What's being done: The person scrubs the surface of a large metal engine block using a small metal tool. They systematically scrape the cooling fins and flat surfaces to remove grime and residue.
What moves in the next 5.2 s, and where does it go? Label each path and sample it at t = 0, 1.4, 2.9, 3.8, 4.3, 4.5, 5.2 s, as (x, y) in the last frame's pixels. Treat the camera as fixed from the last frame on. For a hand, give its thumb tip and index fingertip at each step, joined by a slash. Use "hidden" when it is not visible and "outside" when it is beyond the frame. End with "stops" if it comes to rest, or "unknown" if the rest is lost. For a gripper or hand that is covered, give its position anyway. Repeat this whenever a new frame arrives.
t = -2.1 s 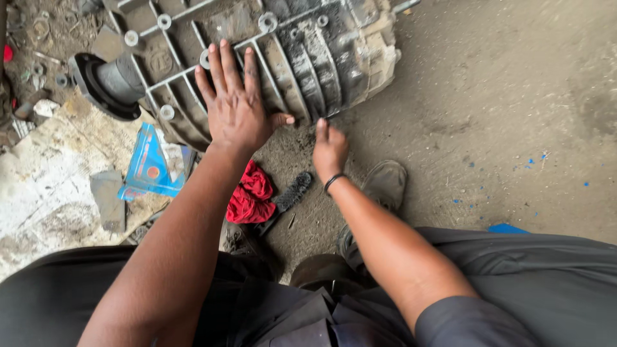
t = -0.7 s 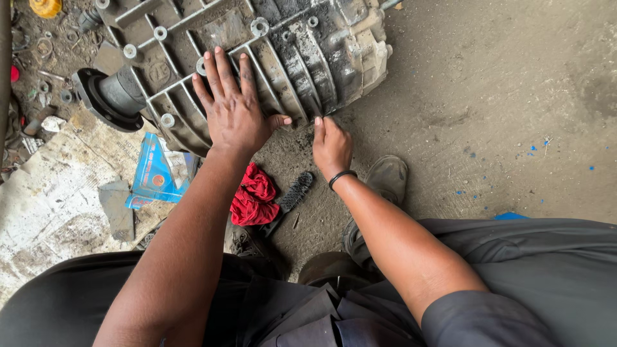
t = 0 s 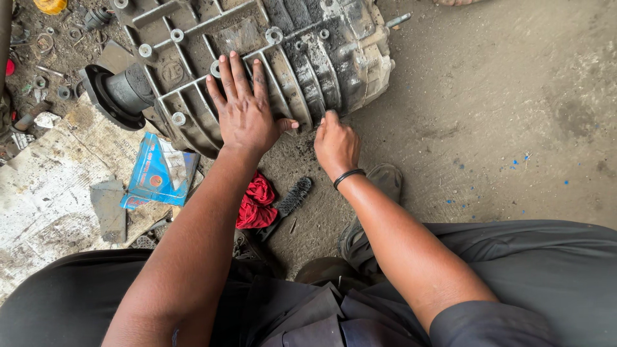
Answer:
small metal scraper: (323, 116) (316, 111) (312, 109) (309, 110) (322, 116) (314, 120) (309, 119)
right hand: (322, 121)/(326, 122) (318, 121)/(319, 123) (316, 121)/(317, 123) (312, 112)/(312, 128) (319, 117)/(321, 129) (314, 124)/(316, 137) (309, 125)/(311, 141)

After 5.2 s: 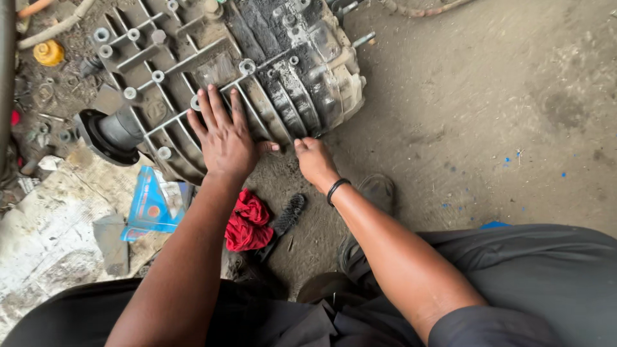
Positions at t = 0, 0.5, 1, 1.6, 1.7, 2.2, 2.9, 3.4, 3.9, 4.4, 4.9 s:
small metal scraper: (296, 139) (297, 136) (301, 146) (301, 147) (298, 139) (295, 139) (305, 142) (309, 146) (304, 147) (299, 140) (299, 144)
right hand: (297, 144)/(300, 159) (299, 140)/(302, 156) (300, 144)/(300, 158) (301, 147)/(303, 160) (299, 141)/(300, 154) (297, 140)/(300, 156) (309, 148)/(311, 154) (309, 148)/(309, 160) (306, 146)/(302, 164) (302, 137)/(295, 159) (302, 141)/(294, 159)

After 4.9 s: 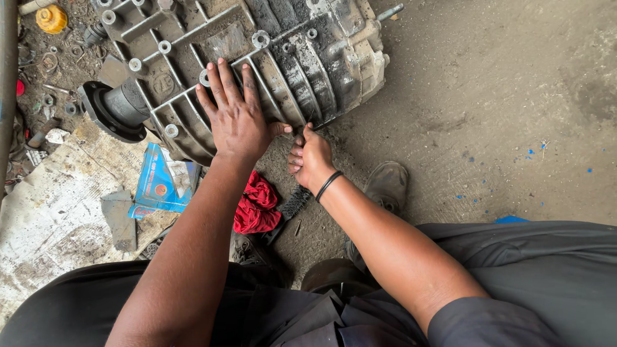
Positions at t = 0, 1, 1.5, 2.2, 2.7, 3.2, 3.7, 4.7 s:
right hand: (311, 123)/(302, 142) (312, 125)/(308, 146) (323, 122)/(323, 142) (316, 125)/(308, 146) (316, 122)/(307, 144) (315, 120)/(310, 144) stops

